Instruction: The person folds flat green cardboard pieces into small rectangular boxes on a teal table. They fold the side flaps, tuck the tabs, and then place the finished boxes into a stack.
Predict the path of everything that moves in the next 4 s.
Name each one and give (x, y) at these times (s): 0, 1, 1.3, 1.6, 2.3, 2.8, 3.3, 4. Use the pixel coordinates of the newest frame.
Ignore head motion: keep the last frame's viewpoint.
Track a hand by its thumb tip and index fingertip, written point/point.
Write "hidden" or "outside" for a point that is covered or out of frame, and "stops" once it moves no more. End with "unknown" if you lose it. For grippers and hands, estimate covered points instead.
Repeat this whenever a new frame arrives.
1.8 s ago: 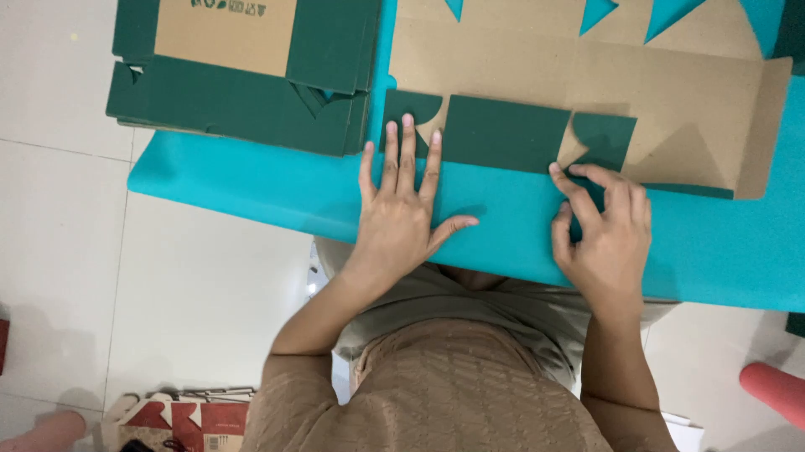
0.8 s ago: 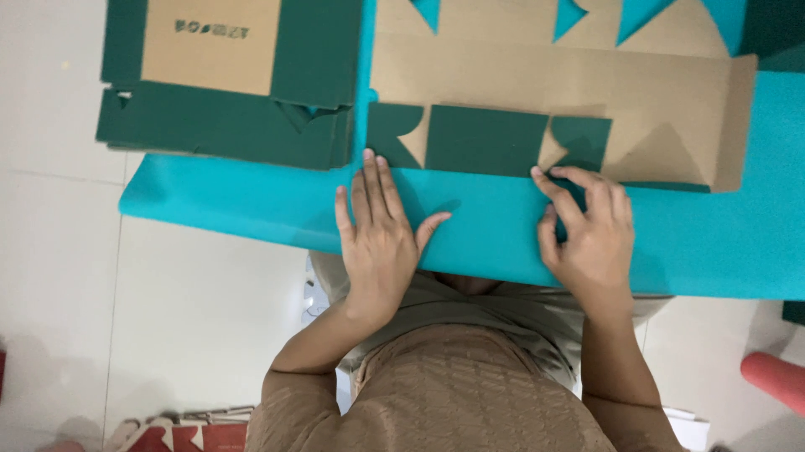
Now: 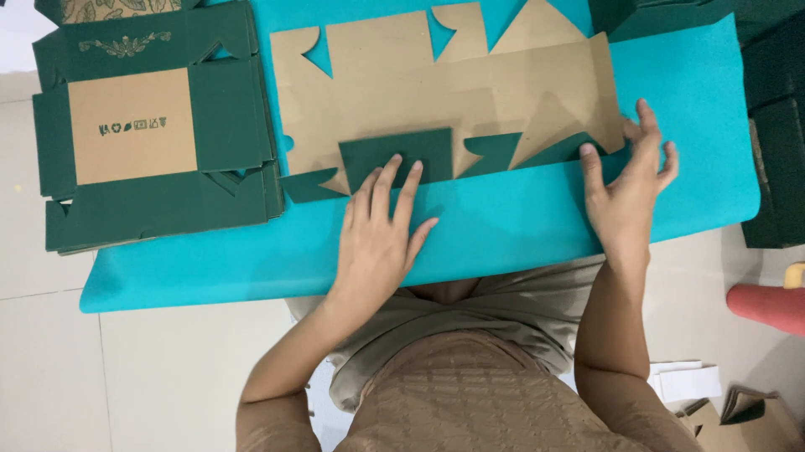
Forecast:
green and brown cardboard box: (447, 100) (424, 105) (477, 117) (431, 120) (373, 125) (379, 127) (393, 138) (392, 140)
left hand: (437, 217)/(417, 165) (477, 199)/(474, 178) (393, 205)/(381, 215) (269, 109)/(283, 105) (213, 78)/(213, 73) (454, 238)/(437, 151) (467, 243)/(455, 176) (451, 245)/(419, 190)
right hand: (586, 150)/(639, 105) (464, 210)/(498, 186) (580, 200)/(589, 176) (544, 167)/(539, 149) (503, 192)/(509, 126) (555, 180)/(535, 149) (549, 159)/(575, 116) (523, 207)/(520, 178)

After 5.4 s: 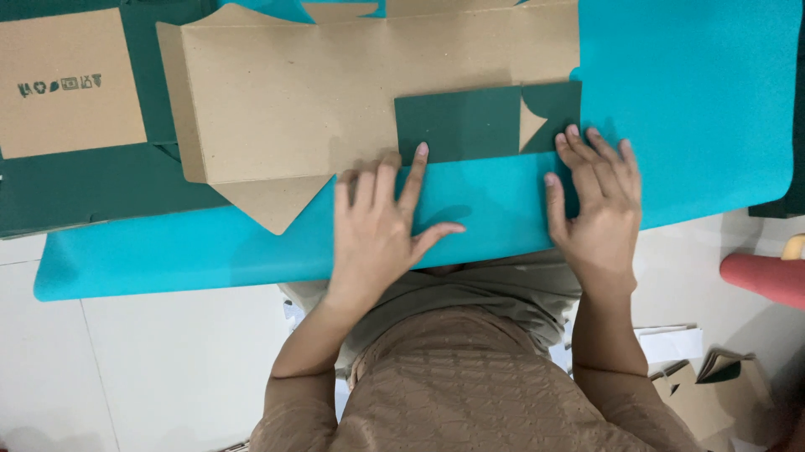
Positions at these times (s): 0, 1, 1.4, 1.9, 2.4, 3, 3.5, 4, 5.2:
green and brown cardboard box: (371, 98) (378, 94) (382, 92) (382, 92) (387, 95) (388, 92) (385, 94) (380, 93) (379, 100)
left hand: (466, 227)/(422, 147) (512, 239)/(477, 148) (473, 231)/(434, 149) (389, 187)/(351, 161) (354, 143)/(362, 117) (427, 212)/(392, 153) (343, 206)/(320, 163) (271, 148)/(238, 125) (282, 198)/(214, 165)
right hand: (553, 172)/(558, 139) (529, 183)/(518, 154) (521, 188)/(514, 155) (515, 190)/(514, 154) (521, 188)/(516, 154) (524, 191)/(516, 157) stops

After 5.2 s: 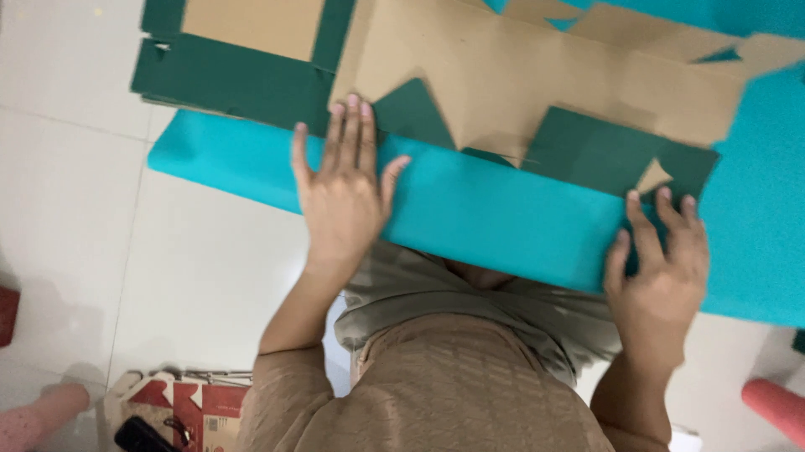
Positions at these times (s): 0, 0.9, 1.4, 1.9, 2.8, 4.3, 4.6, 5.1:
green and brown cardboard box: (535, 98) (539, 77) (544, 81) (539, 78) (542, 82) (536, 99) (538, 98) (563, 98)
left hand: (408, 154)/(364, 103) (579, 159)/(578, 154) (579, 155)/(550, 168) (575, 157)/(561, 171) (437, 163)/(467, 133) (535, 184)/(530, 191) (537, 181)/(534, 193) (557, 179)/(587, 171)
right hand: (629, 231)/(634, 197) (711, 204)/(700, 197) (702, 205)/(693, 194) (636, 183)/(629, 182) (630, 194)/(619, 176) (582, 206)/(580, 203) stops

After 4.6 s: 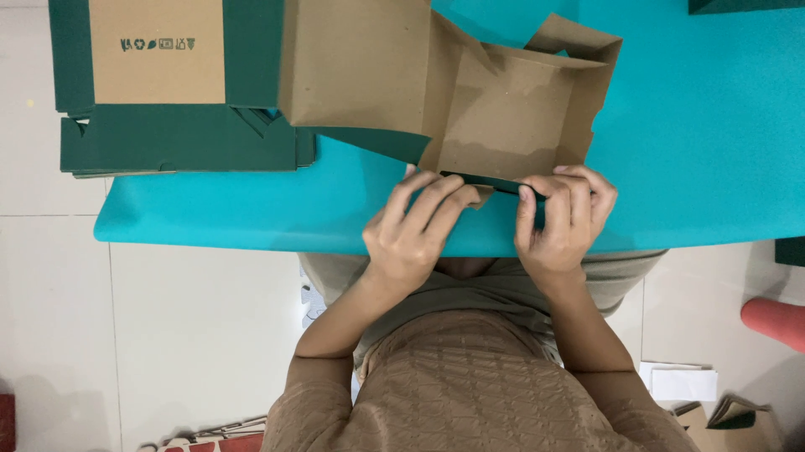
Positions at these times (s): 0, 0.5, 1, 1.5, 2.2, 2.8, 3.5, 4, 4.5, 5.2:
green and brown cardboard box: (453, 95) (474, 91) (500, 93) (489, 88) (507, 89) (505, 78) (511, 81) (526, 86) (527, 85) (530, 93)
left hand: (470, 175)/(470, 187) (486, 169)/(509, 156) (499, 180)/(521, 164) (530, 239)/(505, 202) (528, 238)/(467, 151) (449, 170)/(433, 175) (454, 180)/(450, 171) (476, 181)/(461, 182) (481, 190)/(464, 184) (479, 202)/(462, 166)
right hand: (526, 185)/(525, 182) (520, 189)/(520, 183) (518, 190)/(521, 185) (664, 89)/(661, 45) (514, 231)/(498, 192) (521, 127)/(534, 115) (551, 159)/(555, 157) (532, 170)/(534, 167) (538, 166)/(519, 143) (514, 180)/(489, 164)

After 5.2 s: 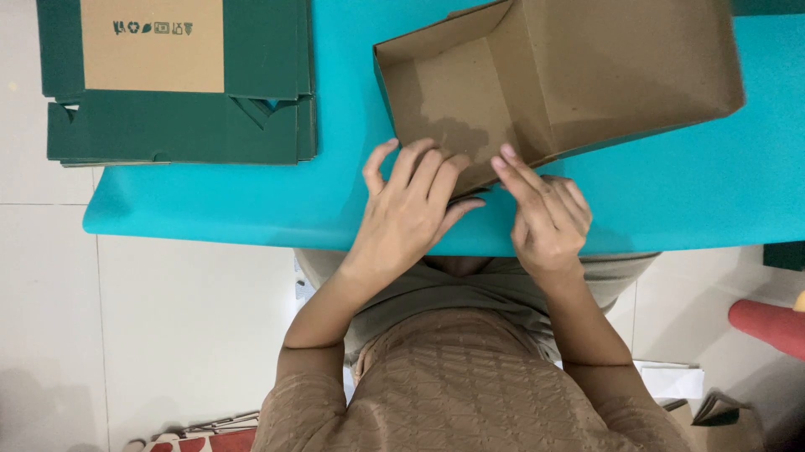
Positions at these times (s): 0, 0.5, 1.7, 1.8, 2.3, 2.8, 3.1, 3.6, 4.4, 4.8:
green and brown cardboard box: (535, 90) (523, 94) (526, 95) (520, 96) (489, 105) (485, 96) (492, 119) (495, 145) (490, 152) (489, 155)
left hand: (479, 200)/(463, 163) (452, 202)/(446, 205) (489, 214)/(490, 187) (458, 213)/(461, 178) (426, 171)/(387, 114) (353, 36)/outside (359, 85)/(370, 59) (370, 167)/(392, 130) (394, 189)/(403, 143) (397, 244)/(410, 155)
right hand: (517, 179)/(491, 162) (509, 176)/(498, 168) (505, 189)/(499, 178) (512, 183)/(513, 178) (568, 133)/(564, 126) (631, 40)/outside (642, 69)/(670, 45) (592, 172)/(595, 140) (578, 216)/(577, 168) (597, 243)/(570, 173)

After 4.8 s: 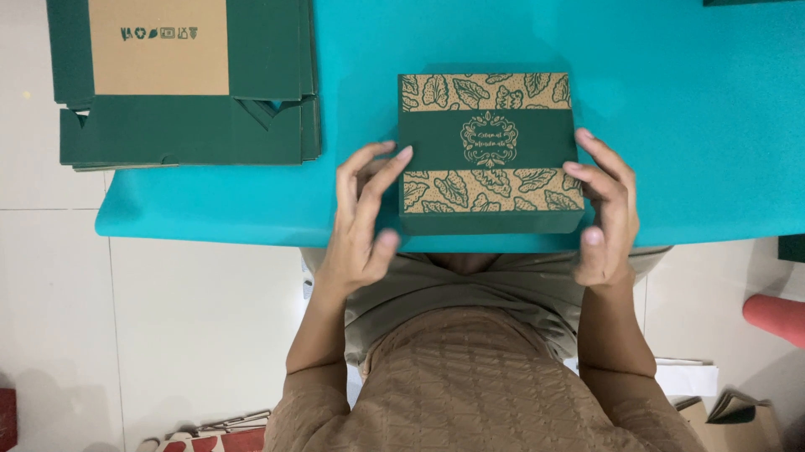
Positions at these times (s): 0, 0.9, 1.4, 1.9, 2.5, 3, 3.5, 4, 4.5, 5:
green and brown cardboard box: (488, 151) (481, 147) (480, 145) (482, 143) (513, 137) outside outside outside outside outside
left hand: (397, 241)/(409, 153) (448, 228)/(425, 171) (467, 143)/(470, 70) (465, 147)/(468, 68) (428, 218)/(403, 164) (741, 187)/(759, 97) (726, 153)/(741, 65) (723, 150)/(738, 65) (716, 153)/(735, 69) (558, 205)/(594, 160)
right hand: (598, 237)/(571, 168) (524, 220)/(525, 188) (495, 163)/(508, 82) (496, 193)/(508, 114) (555, 228)/(611, 155) outside outside outside outside outside

